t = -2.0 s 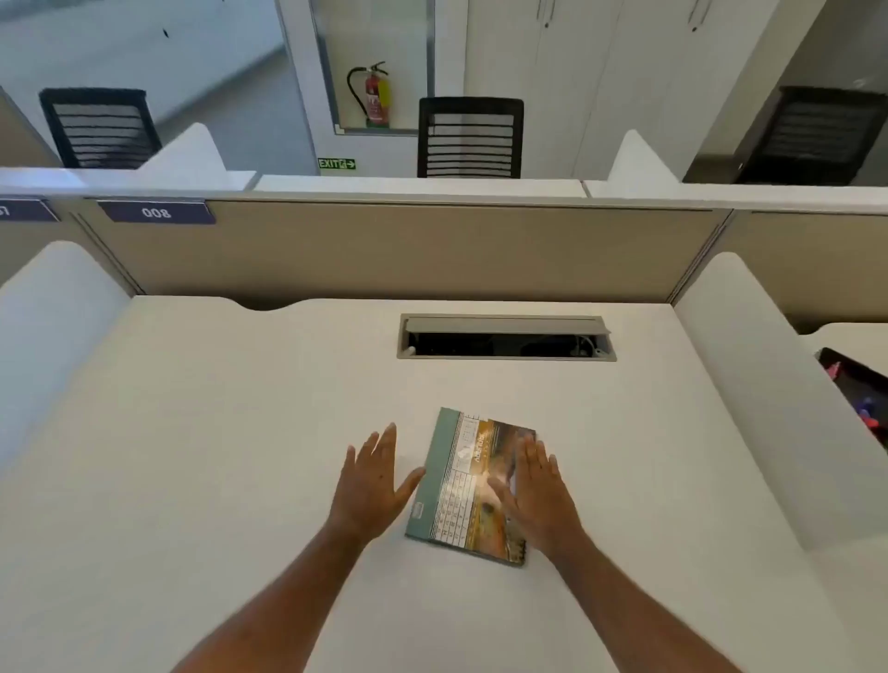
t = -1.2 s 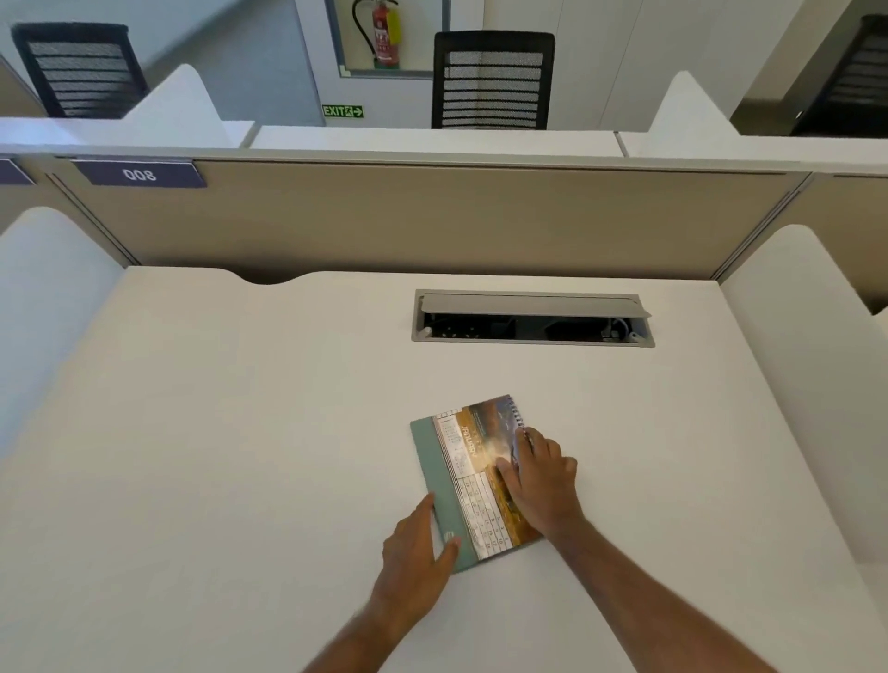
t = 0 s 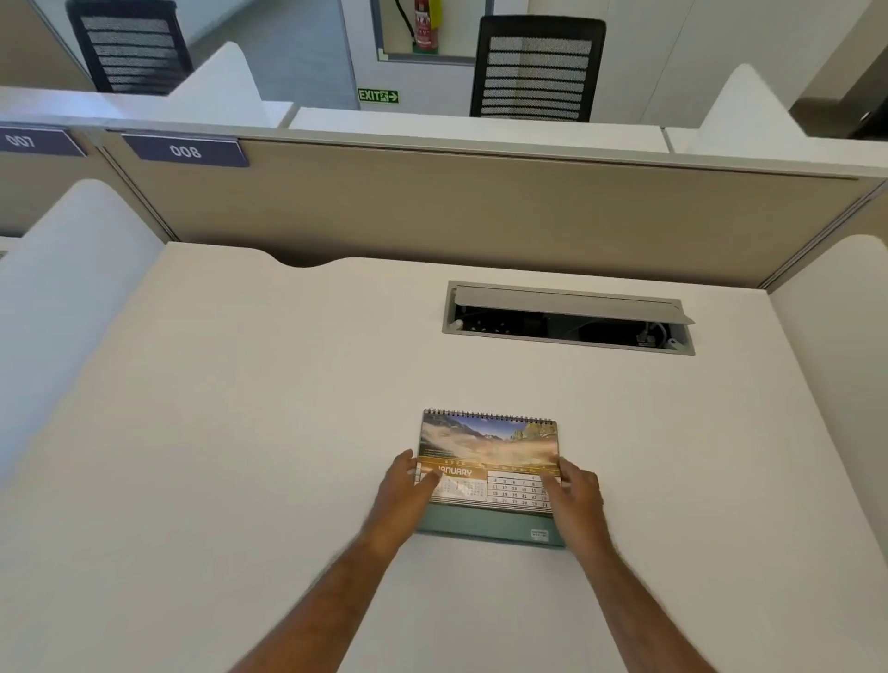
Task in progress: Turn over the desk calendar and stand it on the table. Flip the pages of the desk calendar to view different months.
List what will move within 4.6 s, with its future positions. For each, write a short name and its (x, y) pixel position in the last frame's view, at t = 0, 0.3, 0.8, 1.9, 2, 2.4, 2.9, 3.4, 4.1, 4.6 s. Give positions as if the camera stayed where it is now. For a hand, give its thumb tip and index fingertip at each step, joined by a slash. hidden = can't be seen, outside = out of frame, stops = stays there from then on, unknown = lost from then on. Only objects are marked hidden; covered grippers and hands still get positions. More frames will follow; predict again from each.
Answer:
spiral-bound desk calendar: (490, 476) (482, 474) (411, 380) (372, 325) (373, 326) (370, 332) (366, 323) (368, 321) (371, 324) (369, 330)
left hand: (436, 471)/(426, 453) (417, 465)/(401, 456) (350, 395)/(344, 375) (337, 363)/(300, 343) (327, 360)/(304, 348) (310, 353)/(318, 356) (244, 299)/(278, 308) (254, 279)/(286, 288) (334, 357)/(313, 338) (319, 362)/(316, 364)
right hand: (545, 478)/(542, 468) (544, 451)/(533, 455) (488, 376)/(477, 356) (445, 342)/(436, 315) (445, 339)/(437, 314) (448, 302)/(424, 313) (471, 299)/(432, 306) (469, 297)/(432, 306) (461, 304)/(434, 304) (460, 304)/(429, 304)

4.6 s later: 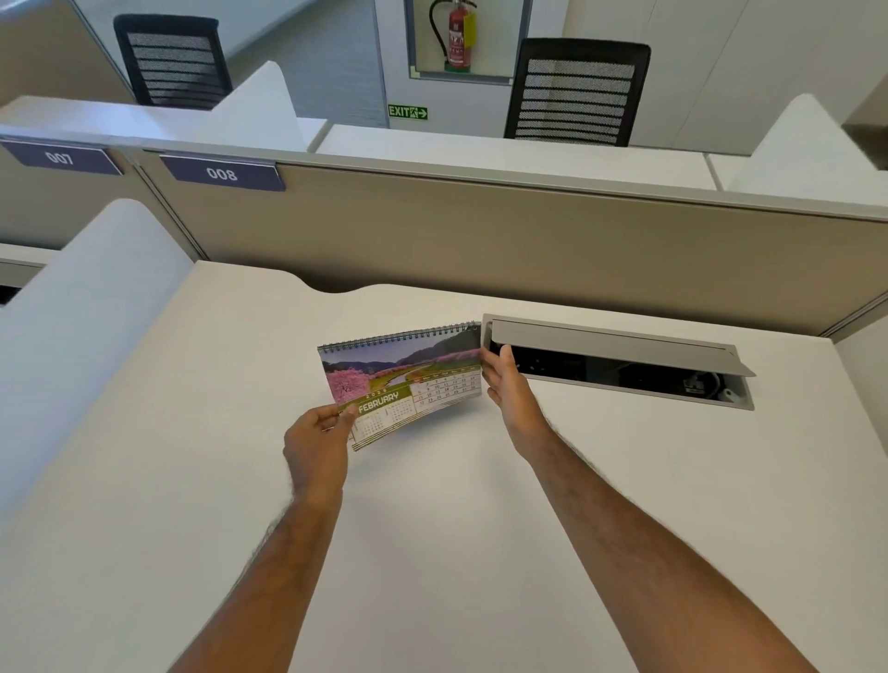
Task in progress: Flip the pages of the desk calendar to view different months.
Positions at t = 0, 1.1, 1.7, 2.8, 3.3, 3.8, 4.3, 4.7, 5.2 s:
left hand: (349, 405)/(346, 407) (266, 352)/(311, 349) (283, 341)/(309, 341) (354, 406)/(335, 390) (343, 407)/(343, 401) (310, 372)/(314, 353) (264, 323)/(294, 314) (284, 329)/(300, 321) (350, 388)/(319, 378)

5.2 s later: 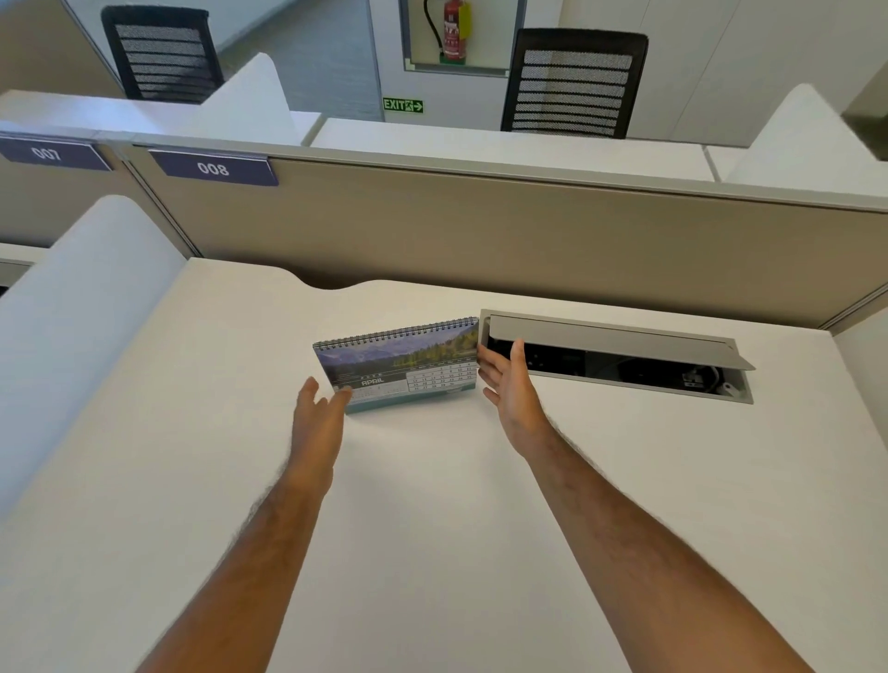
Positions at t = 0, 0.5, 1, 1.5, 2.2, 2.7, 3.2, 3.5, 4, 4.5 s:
left hand: (346, 386)/(314, 376) (352, 405)/(338, 392) (351, 405)/(344, 400) (293, 364)/(331, 368) (261, 326)/(294, 332) (285, 358)/(289, 357) (357, 404)/(338, 385) (342, 402)/(330, 390) (340, 407)/(339, 398) (336, 408)/(334, 412)

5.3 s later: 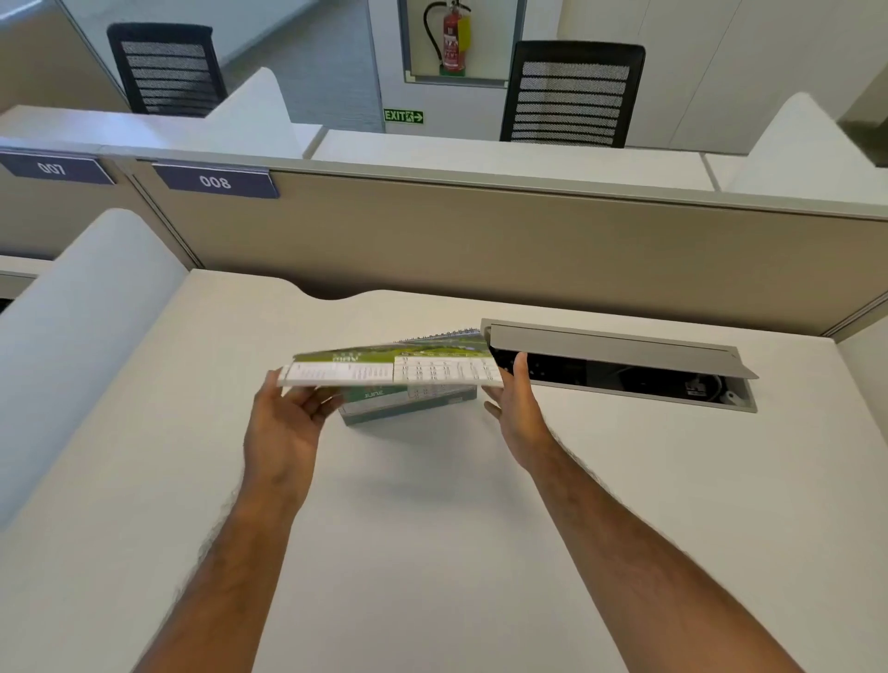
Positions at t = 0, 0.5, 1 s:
left hand: (279, 370)/(314, 360) (307, 355)/(305, 356) (313, 366)/(319, 368)

